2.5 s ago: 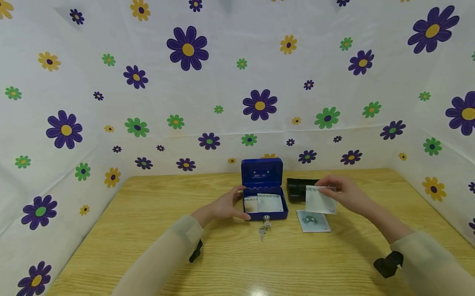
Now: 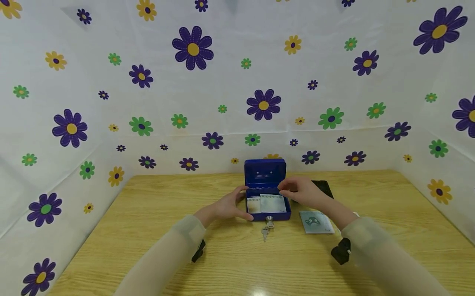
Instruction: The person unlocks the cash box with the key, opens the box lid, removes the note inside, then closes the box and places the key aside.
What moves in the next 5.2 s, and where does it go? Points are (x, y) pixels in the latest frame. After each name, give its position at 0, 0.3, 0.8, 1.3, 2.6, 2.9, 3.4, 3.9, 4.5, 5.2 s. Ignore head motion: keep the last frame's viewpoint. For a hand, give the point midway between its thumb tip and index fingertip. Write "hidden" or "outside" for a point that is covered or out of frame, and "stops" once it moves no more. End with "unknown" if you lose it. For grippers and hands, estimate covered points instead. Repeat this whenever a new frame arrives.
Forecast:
pale green folded banknote: (273, 204) (273, 204) (273, 205) (273, 205) (272, 205) (273, 205) (273, 202) (279, 190) (322, 195) (371, 207)
right hand: (280, 190) (270, 196) (267, 196) (267, 196) (266, 197) (266, 196) (267, 191) (273, 178) (312, 181) (358, 192)

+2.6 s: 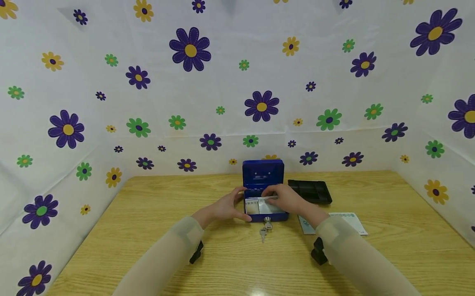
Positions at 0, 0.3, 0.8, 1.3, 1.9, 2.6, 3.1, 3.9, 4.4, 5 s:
pale green folded banknote: (270, 206) (271, 206) (271, 203) (277, 192) (319, 196) (369, 209) (382, 217) (380, 223) stops
right hand: (264, 198) (264, 197) (265, 192) (271, 179) (309, 182) (356, 193) (367, 203) (365, 210) (351, 199) (290, 191)

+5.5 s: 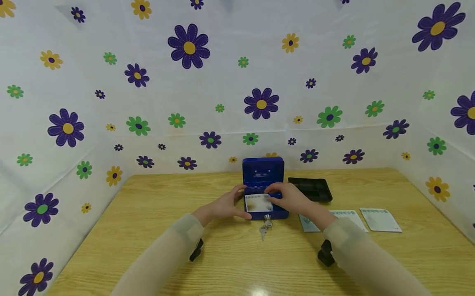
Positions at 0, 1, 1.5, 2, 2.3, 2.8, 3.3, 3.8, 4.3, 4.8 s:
white and brown folded banknote: (258, 203) (257, 205) (258, 203) (258, 202) (260, 200) (272, 189) (299, 204) (311, 236) (309, 247) (302, 248)
right hand: (267, 195) (260, 199) (260, 195) (260, 194) (262, 189) (277, 178) (302, 192) (309, 220) (306, 232) (299, 233)

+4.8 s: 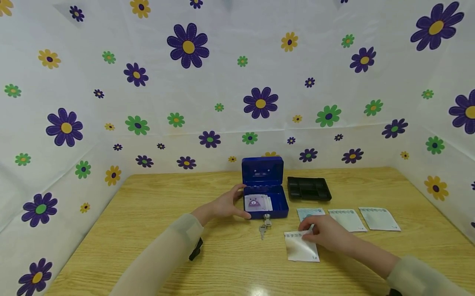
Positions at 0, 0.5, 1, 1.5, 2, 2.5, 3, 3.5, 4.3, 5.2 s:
purple monster banknote: (256, 202) (256, 202) (256, 202) (256, 202) (255, 202) (254, 204) (254, 205) (256, 203) (259, 198) (316, 211)
right hand: (299, 233) (298, 234) (288, 211) (266, 193) (260, 195) (256, 198) (256, 198) (255, 197) (258, 188) (313, 199)

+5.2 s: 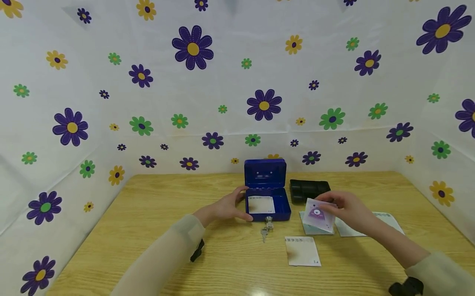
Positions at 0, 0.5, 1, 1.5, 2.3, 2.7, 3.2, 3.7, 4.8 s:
purple monster banknote: (319, 215) (341, 238) (340, 252) (338, 253) stops
right hand: (315, 202) (332, 223) (330, 237) (328, 240) (293, 205) (269, 195) (260, 198) (260, 200) (259, 196)

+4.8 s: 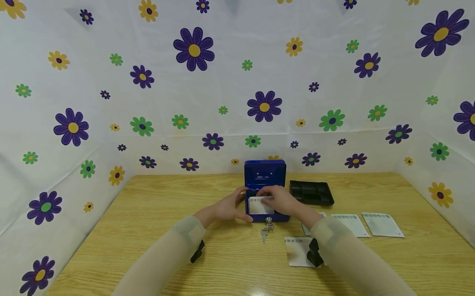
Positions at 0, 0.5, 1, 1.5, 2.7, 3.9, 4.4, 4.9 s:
white and brown folded banknote: (260, 206) (264, 196) (290, 192) (335, 216) (380, 255) stops
right hand: (259, 197) (264, 184) (290, 180) (331, 202) (368, 239) (322, 209) (286, 194) (267, 195)

